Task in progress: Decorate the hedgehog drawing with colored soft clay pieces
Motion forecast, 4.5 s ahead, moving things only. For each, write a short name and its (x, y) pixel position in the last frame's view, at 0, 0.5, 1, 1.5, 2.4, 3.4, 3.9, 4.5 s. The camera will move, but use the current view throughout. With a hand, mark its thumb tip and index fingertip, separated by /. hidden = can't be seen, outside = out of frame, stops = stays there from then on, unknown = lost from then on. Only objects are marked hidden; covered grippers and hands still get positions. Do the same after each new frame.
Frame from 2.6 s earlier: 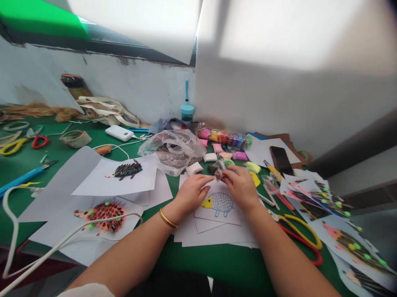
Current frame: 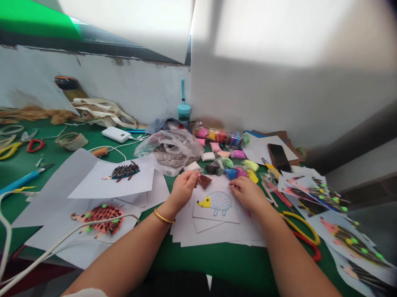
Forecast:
magenta clay packet: (241, 173) (241, 173) (241, 173) (241, 173) (241, 173) (241, 173) (240, 171) (223, 177)
blue clay packet: (231, 173) (231, 173) (231, 173) (231, 173) (230, 174) (227, 181) stops
left hand: (197, 171)/(199, 183) (204, 178)/(204, 183) (210, 192)/(208, 192) (207, 188)/(211, 187) (209, 190)/(209, 190) (207, 188)/(208, 189) (205, 189)/(210, 188) (211, 185)/(212, 185)
right hand: (232, 186)/(229, 186) (232, 186)/(229, 187) (238, 174)/(235, 171) (267, 168)/(260, 165) (231, 177)/(232, 172) (237, 182)/(235, 174) (238, 173)/(242, 172) (227, 181)/(223, 171)

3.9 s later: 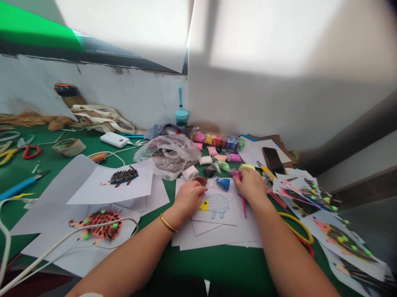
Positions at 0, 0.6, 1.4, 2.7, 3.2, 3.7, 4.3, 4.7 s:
magenta clay packet: (236, 174) (220, 180) (216, 187) (213, 192) (241, 172) (237, 178) (242, 181) (242, 181)
left hand: (204, 192)/(208, 191) (209, 189)/(210, 188) (208, 187)/(205, 191) (205, 185)/(205, 189) (201, 178)/(200, 188) (203, 179)/(201, 190) (208, 184)/(206, 188) (208, 185)/(206, 190)
right hand: (235, 176)/(239, 175) (224, 184)/(220, 175) (216, 190)/(213, 183) (212, 194)/(210, 190) (242, 176)/(241, 169) (235, 179)/(234, 168) (222, 189)/(216, 177) (223, 188)/(217, 177)

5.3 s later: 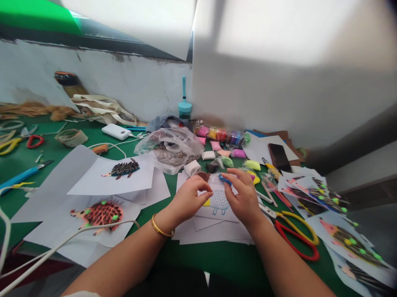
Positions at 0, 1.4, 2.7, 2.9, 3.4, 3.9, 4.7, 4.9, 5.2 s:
left hand: (212, 193)/(210, 194) (197, 226)/(201, 220) stops
right hand: (228, 184)/(222, 174) (212, 223)/(205, 215) (211, 221)/(207, 221) (210, 223)/(203, 213) (208, 223)/(203, 216) (214, 217)/(205, 210) (214, 217)/(203, 209) (215, 211)/(205, 205) (212, 210)/(202, 205)

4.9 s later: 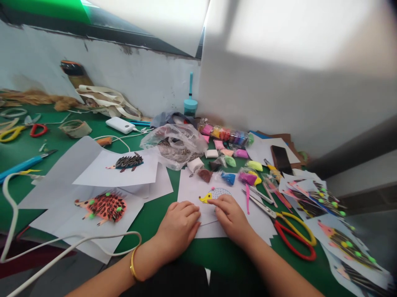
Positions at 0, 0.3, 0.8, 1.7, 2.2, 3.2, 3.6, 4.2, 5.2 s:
right hand: (217, 208)/(207, 202) (214, 207)/(204, 202) (211, 209)/(203, 202) (212, 212)/(203, 204) (213, 210)/(204, 200) (211, 211)/(203, 204) (210, 213)/(201, 203) (211, 212)/(203, 203) (209, 215)/(202, 206)

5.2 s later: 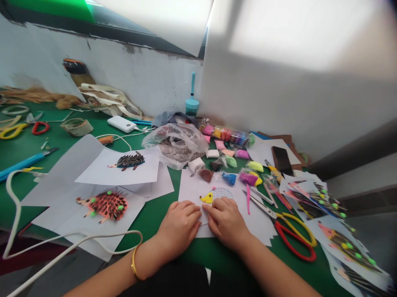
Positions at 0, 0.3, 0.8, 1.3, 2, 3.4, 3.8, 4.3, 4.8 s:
left hand: (199, 221)/(204, 216) (199, 221)/(204, 216) (200, 218)/(200, 219) (205, 185)/(206, 188) (216, 181)/(217, 182) (225, 184)/(222, 186) (225, 181)/(220, 179) (226, 184)/(222, 191) (226, 185)/(222, 191)
right hand: (210, 214)/(202, 206) (211, 212)/(203, 201) (241, 178)/(235, 177) (233, 185)/(229, 185) (230, 182)/(225, 181) (224, 189)/(226, 189) (226, 187)/(223, 187) stops

